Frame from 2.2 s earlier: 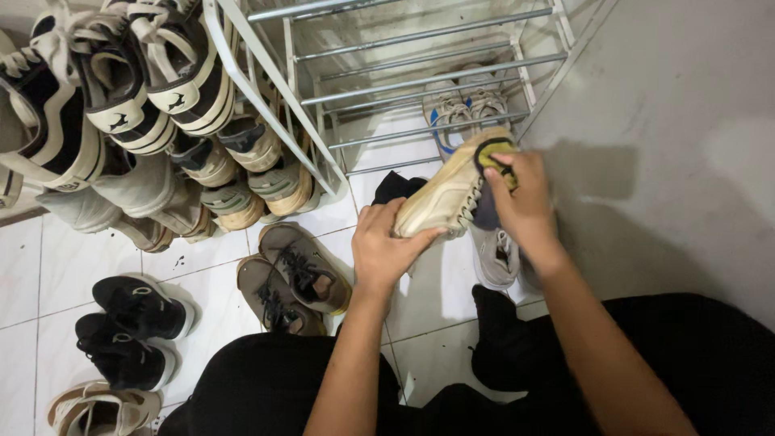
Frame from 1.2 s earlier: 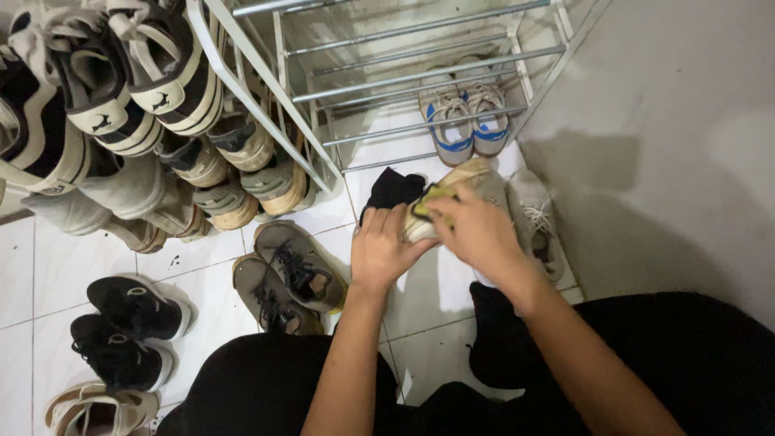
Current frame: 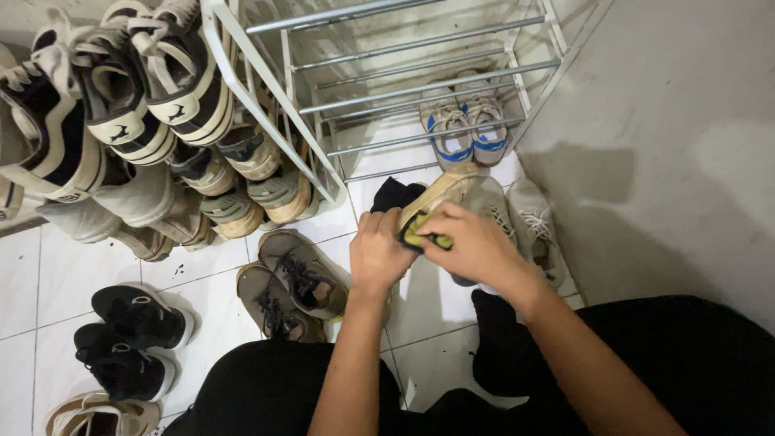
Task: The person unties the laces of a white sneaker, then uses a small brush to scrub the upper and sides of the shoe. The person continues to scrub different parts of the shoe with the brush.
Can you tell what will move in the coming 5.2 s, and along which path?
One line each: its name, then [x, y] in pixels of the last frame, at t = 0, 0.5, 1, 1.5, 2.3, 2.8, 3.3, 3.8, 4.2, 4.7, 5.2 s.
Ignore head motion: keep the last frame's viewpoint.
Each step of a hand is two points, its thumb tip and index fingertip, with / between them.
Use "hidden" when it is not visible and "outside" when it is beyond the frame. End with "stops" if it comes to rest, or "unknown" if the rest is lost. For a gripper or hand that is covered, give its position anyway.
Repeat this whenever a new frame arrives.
white sneaker: [438, 197] [436, 221] [444, 204] [406, 210] [395, 200] [407, 215] [396, 220] [410, 232] [408, 231] [416, 235] [412, 228]
yellow and dark grey scrubbing pad: [424, 233] [451, 208] [508, 150] [450, 190] [426, 172] [430, 184] [437, 215] [438, 197] [445, 208] [445, 196] [458, 212]
left hand: [420, 240]/[400, 212] [446, 246]/[410, 220] [461, 245]/[384, 174] [417, 214]/[356, 171] [416, 194]/[369, 158] [420, 206]/[375, 170] [396, 192]/[358, 169] [421, 207]/[381, 176] [418, 197]/[376, 174] [428, 199]/[386, 176] [427, 199]/[379, 175]
right hand: [424, 244]/[421, 229] [452, 245]/[441, 206] [501, 184]/[492, 150] [444, 209]/[438, 178] [414, 174]/[415, 163] [419, 185]/[418, 178] [429, 211]/[429, 205] [429, 190]/[430, 183] [433, 197]/[433, 193] [437, 194]/[438, 187] [445, 203]/[443, 197]

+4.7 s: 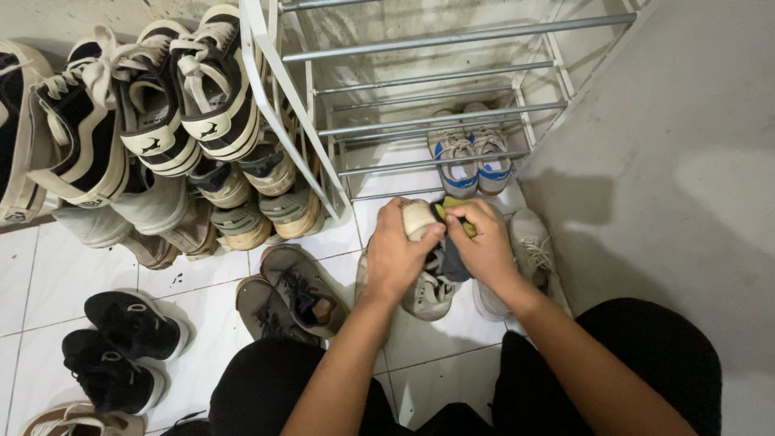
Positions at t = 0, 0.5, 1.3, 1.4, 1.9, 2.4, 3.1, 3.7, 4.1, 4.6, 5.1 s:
white sneaker: [425, 259] [422, 252] [431, 261] [437, 261] [411, 245] [421, 248] [433, 241] [447, 249] [440, 267] [437, 267] [444, 255]
yellow and dark grey scrubbing pad: [455, 223] [465, 238] [457, 211] [458, 208] [449, 236] [443, 220] [456, 227] [464, 226] [444, 228] [444, 234] [463, 231]
left hand: [439, 225]/[399, 200] [438, 225]/[392, 198] [454, 244]/[409, 205] [466, 256]/[420, 209] [429, 219]/[382, 190] [451, 241]/[400, 204] [433, 256]/[409, 223] [448, 268]/[424, 245] [443, 264]/[424, 245] [439, 259]/[424, 243] [447, 268]/[425, 247]
right hand: [448, 220]/[449, 213] [453, 228]/[451, 222] [451, 214]/[458, 184] [449, 211]/[457, 186] [437, 235]/[441, 216] [440, 255]/[440, 198] [458, 246]/[446, 210] [461, 226]/[460, 212] [445, 249]/[443, 232] [443, 253]/[439, 237] [460, 227]/[462, 216]

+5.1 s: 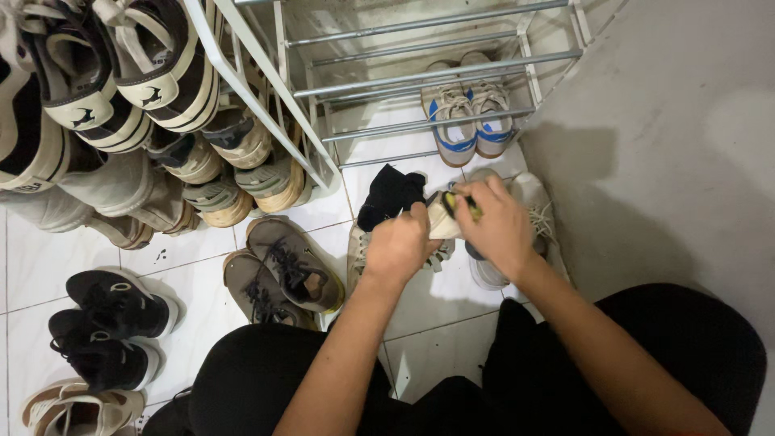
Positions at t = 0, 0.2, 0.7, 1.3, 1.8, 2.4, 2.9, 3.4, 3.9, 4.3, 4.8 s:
white sneaker: [438, 230] [431, 240] [433, 231] [432, 233] [441, 227] [420, 242] [439, 226] [423, 246] [441, 221] [433, 225] [427, 233]
yellow and dark grey scrubbing pad: [459, 205] [434, 217] [450, 211] [442, 212] [467, 204] [444, 215] [470, 202] [437, 212] [473, 200] [459, 204] [448, 206]
left hand: [441, 243]/[417, 222] [432, 236]/[413, 220] [436, 240]/[414, 220] [434, 239]/[411, 221] [439, 236]/[415, 222] [435, 223]/[404, 215] [443, 229]/[415, 221] [429, 223]/[408, 216] [441, 226]/[416, 216] [438, 225]/[411, 213] [435, 223]/[409, 211]
right hand: [456, 200]/[458, 189] [437, 227]/[434, 210] [448, 212]/[450, 197] [443, 219]/[444, 202] [459, 190]/[459, 181] [442, 228]/[435, 209] [463, 188]/[463, 180] [437, 230]/[432, 212] [466, 189]/[469, 177] [461, 204]/[461, 188] [444, 218]/[440, 198]

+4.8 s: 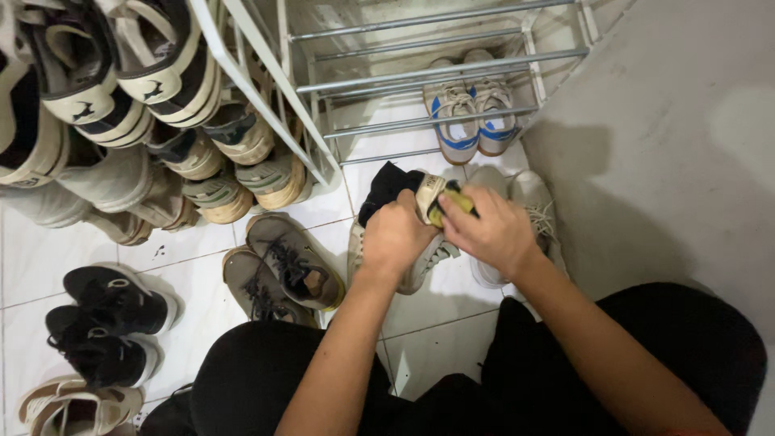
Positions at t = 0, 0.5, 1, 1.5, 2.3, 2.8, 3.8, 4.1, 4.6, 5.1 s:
white sneaker: [429, 233] [433, 224] [431, 234] [444, 217] [445, 220] [437, 206] [447, 211] [451, 204] [454, 181] [458, 174]
yellow and dark grey scrubbing pad: [451, 206] [465, 197] [455, 203] [476, 207] [477, 207] [470, 219] [458, 200] [443, 212] [474, 193] [464, 186]
left hand: [437, 222]/[411, 211] [438, 217]/[410, 208] [440, 219]/[414, 209] [440, 222]/[420, 209] [459, 239]/[417, 220] [444, 222]/[412, 194] [458, 236]/[420, 188] [441, 251]/[424, 231] [448, 237]/[421, 190] [447, 235]/[425, 187]
right hand: [446, 217]/[443, 198] [468, 190]/[467, 177] [446, 216]/[446, 195] [467, 183]/[463, 182] [463, 186]/[461, 181] [467, 192]/[457, 191] [459, 220]/[452, 202] [446, 237]/[433, 220] [469, 190]/[481, 162] [457, 199]/[459, 182]

